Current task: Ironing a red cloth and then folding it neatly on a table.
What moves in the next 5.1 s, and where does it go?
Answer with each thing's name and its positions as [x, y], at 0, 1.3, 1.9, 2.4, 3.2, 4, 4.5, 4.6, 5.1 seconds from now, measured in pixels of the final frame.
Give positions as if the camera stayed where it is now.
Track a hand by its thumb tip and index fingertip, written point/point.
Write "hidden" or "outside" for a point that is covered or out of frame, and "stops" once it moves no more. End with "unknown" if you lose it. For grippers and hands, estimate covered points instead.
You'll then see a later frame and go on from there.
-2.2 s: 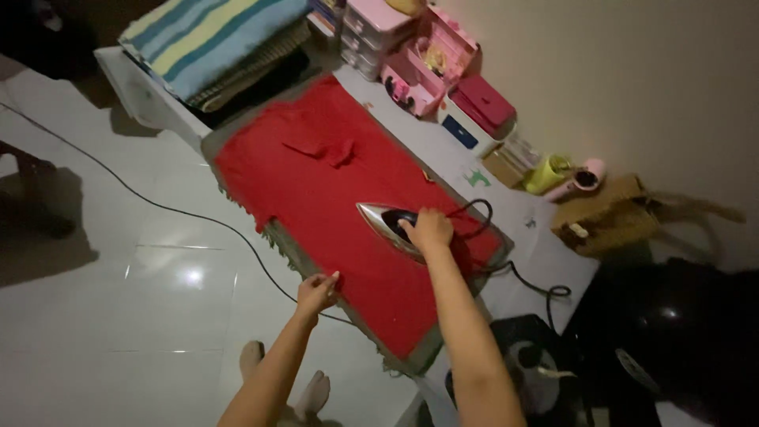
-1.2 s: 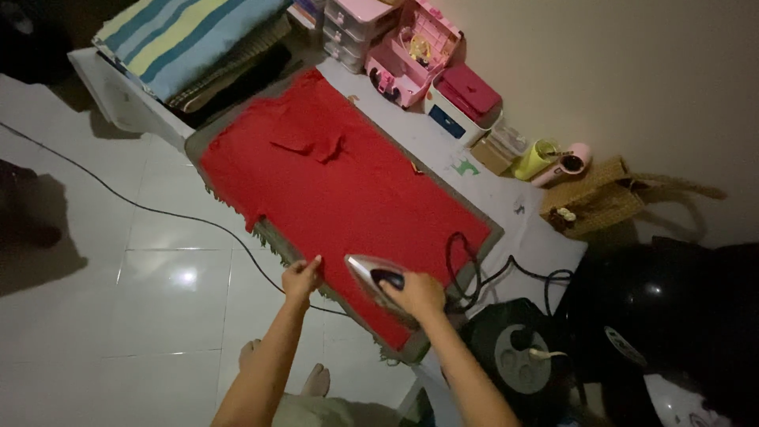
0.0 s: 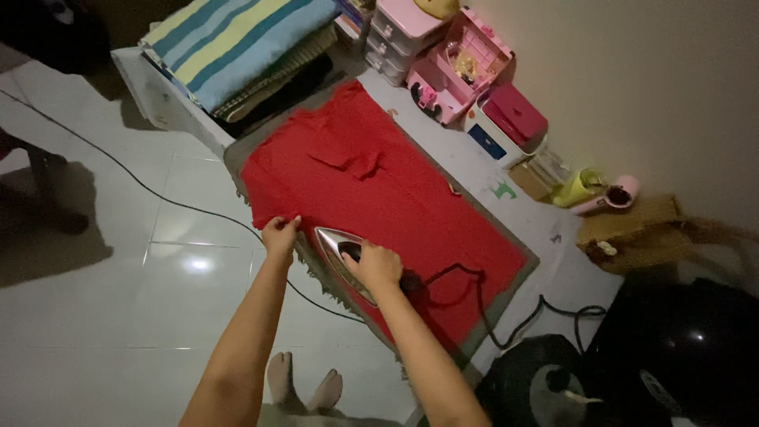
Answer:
silver and black clothes iron: [353, 260] [383, 286] [404, 285] [426, 325] [422, 322] [413, 317] [413, 312] [414, 311] [443, 282]
left hand: [297, 214]/[292, 218] [304, 215]/[291, 216] [357, 276]/[354, 283] [385, 309]/[378, 318] [417, 355]/[408, 357] [419, 364]/[414, 369] [410, 364]/[410, 367] [407, 359]/[409, 364] [379, 300]/[369, 300]
right hand: [345, 256]/[366, 251] [376, 281]/[397, 277] [400, 280]/[421, 278] [422, 319]/[443, 315] [417, 320]/[439, 311] [407, 319]/[426, 306] [405, 313]/[426, 305] [408, 311]/[430, 305] [436, 277]/[457, 278]

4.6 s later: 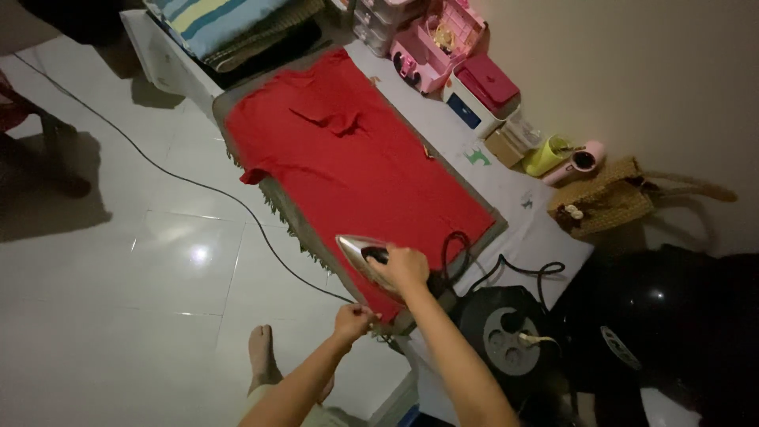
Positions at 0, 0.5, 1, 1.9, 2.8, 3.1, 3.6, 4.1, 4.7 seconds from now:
silver and black clothes iron: [376, 260] [408, 235] [406, 223] [380, 150] [298, 134] [314, 104] [269, 98] [293, 84] [353, 129]
red cloth shirt: [357, 181] [341, 169] stops
left hand: [372, 312]/[373, 316] [344, 249]/[335, 250] [334, 216]/[337, 205] [311, 192]/[310, 161] [255, 105]/[253, 98] [248, 92]/[238, 76] [262, 67]/[255, 69] [252, 67]/[252, 58] [286, 131]/[298, 122]
right hand: [370, 258]/[393, 255] [400, 229]/[422, 233] [401, 214]/[420, 224] [374, 140]/[393, 148] [292, 136]/[316, 141] [304, 94]/[329, 103] [262, 99]/[286, 105] [286, 74]/[310, 88] [356, 113]/[376, 131]

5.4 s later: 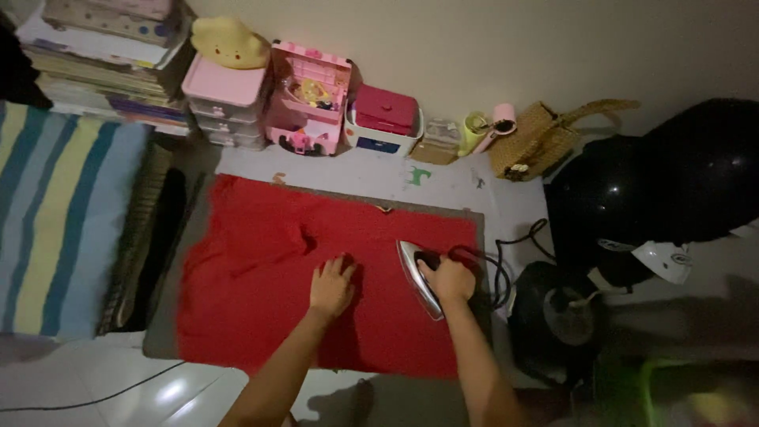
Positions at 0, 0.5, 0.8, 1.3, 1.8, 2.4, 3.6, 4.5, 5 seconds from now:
silver and black clothes iron: [427, 274] [451, 247] [458, 272] [460, 271] [462, 281] [462, 281] [454, 279] [477, 233] [403, 233]
red cloth shirt: [328, 280] [328, 280] [328, 280] [328, 280] [328, 280] [326, 258] [333, 262] stops
left hand: [351, 285]/[353, 261] [378, 263]/[374, 242] [393, 253]/[391, 222] [399, 240]/[392, 227] [418, 221]/[415, 207] [407, 203]/[410, 192] [413, 214]/[410, 201] [413, 220]/[408, 190] [350, 192]/[353, 185]
right hand: [418, 263]/[441, 262] [439, 234]/[458, 236] [451, 271]/[468, 264] [451, 274]/[466, 269] [471, 212]/[471, 213] [468, 217]/[468, 205] [447, 282]/[464, 278] [473, 215]/[491, 239] [395, 233]/[413, 225]

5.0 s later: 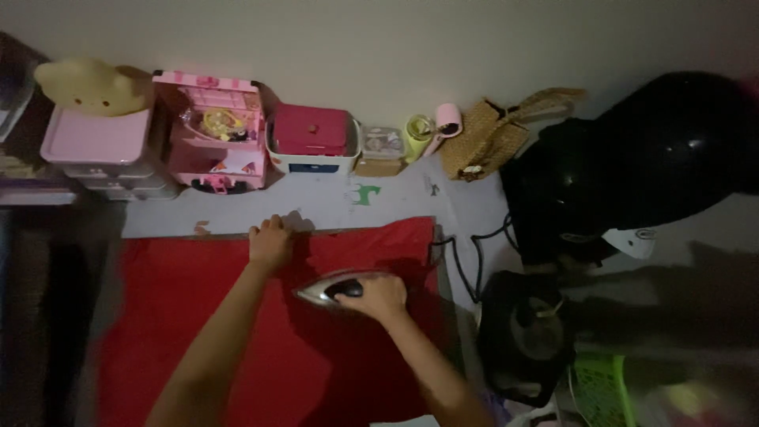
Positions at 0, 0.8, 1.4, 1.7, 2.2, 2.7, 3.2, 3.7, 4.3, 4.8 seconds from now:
silver and black clothes iron: [347, 293] [427, 285] [379, 349] [444, 348] [381, 377] [364, 376] stops
red cloth shirt: [270, 327] [270, 327] [270, 327] [270, 327] [270, 327] [270, 327] [271, 336] [269, 336] [270, 343] [278, 340]
left hand: [287, 242]/[289, 231] [290, 240]/[288, 229] [307, 311]/[293, 288] [344, 350]/[331, 326] [296, 386]/[278, 368] [294, 327]/[284, 306] [288, 280]/[297, 263] [272, 279]/[280, 265] [275, 294]/[280, 284] [182, 284]/[160, 284]
right hand: [337, 298]/[359, 279] [421, 272]/[437, 300] [375, 353]/[397, 353] [443, 350]/[462, 357] [377, 387]/[401, 370] [385, 287]/[392, 284] [410, 241]/[409, 244] [423, 261]/[436, 252] [420, 259]/[433, 252] [327, 256]/[333, 256]

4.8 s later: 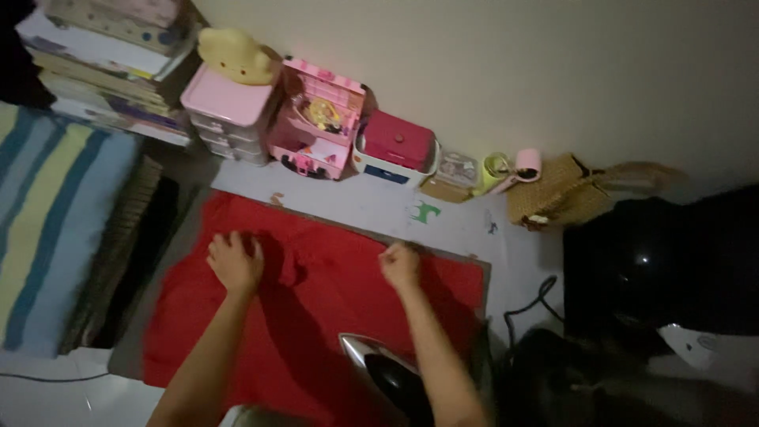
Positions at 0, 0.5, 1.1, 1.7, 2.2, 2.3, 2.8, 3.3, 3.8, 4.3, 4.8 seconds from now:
left hand: [254, 239]/[237, 234] [230, 197]/[212, 199] [226, 195]/[213, 186] [219, 185]/[221, 180] [208, 240]/[184, 229] [206, 245]/[188, 239] [227, 260]/[220, 261] [217, 245]/[195, 218] [226, 200]/[215, 188] [300, 252]/[306, 236] [322, 258]/[321, 236]
right hand: [382, 253]/[386, 255] [269, 273]/[286, 279] [268, 276]/[288, 270] [187, 319]/[195, 311] [217, 291]/[223, 275] [223, 284]/[228, 278] [268, 266]/[285, 265] [265, 279]/[283, 267] [239, 281]/[253, 268] [461, 263]/[461, 248] [462, 274]/[468, 260]

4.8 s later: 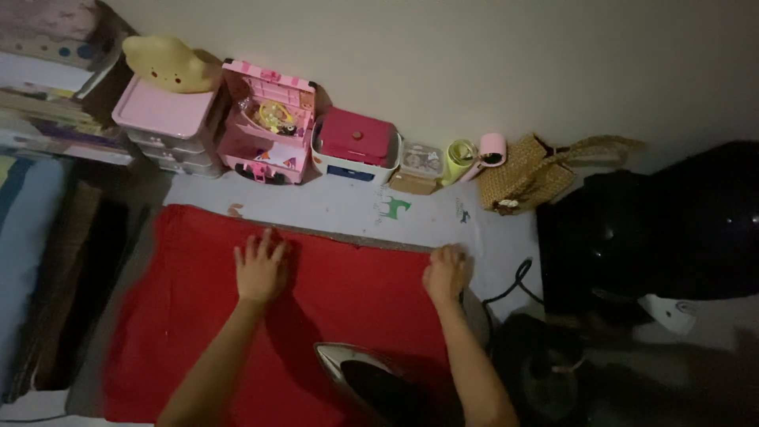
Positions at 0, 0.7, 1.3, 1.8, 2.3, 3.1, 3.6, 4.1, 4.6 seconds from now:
silver and black clothes iron: [368, 381] [368, 381] [368, 381] [368, 381] [368, 381] [368, 381] [368, 381] [358, 349] [345, 300]
red cloth shirt: [287, 325] [285, 328] [285, 326] [289, 331] [285, 284] [294, 304] [304, 316] stops
left hand: [285, 263]/[283, 240] [297, 283]/[289, 258] [282, 280]/[271, 260] [187, 275]/[168, 269] [179, 268]/[171, 276] [179, 299]/[156, 269] [245, 312]/[232, 286] [287, 349]/[271, 323] [274, 351]/[257, 323]
right hand: [433, 265]/[438, 250] [439, 272]/[447, 267] [441, 257]/[446, 245] [267, 245]/[272, 234] [183, 197]/[189, 189] [172, 281]/[190, 238] [325, 307]/[332, 305] [349, 351]/[371, 339] [334, 287]/[356, 287]

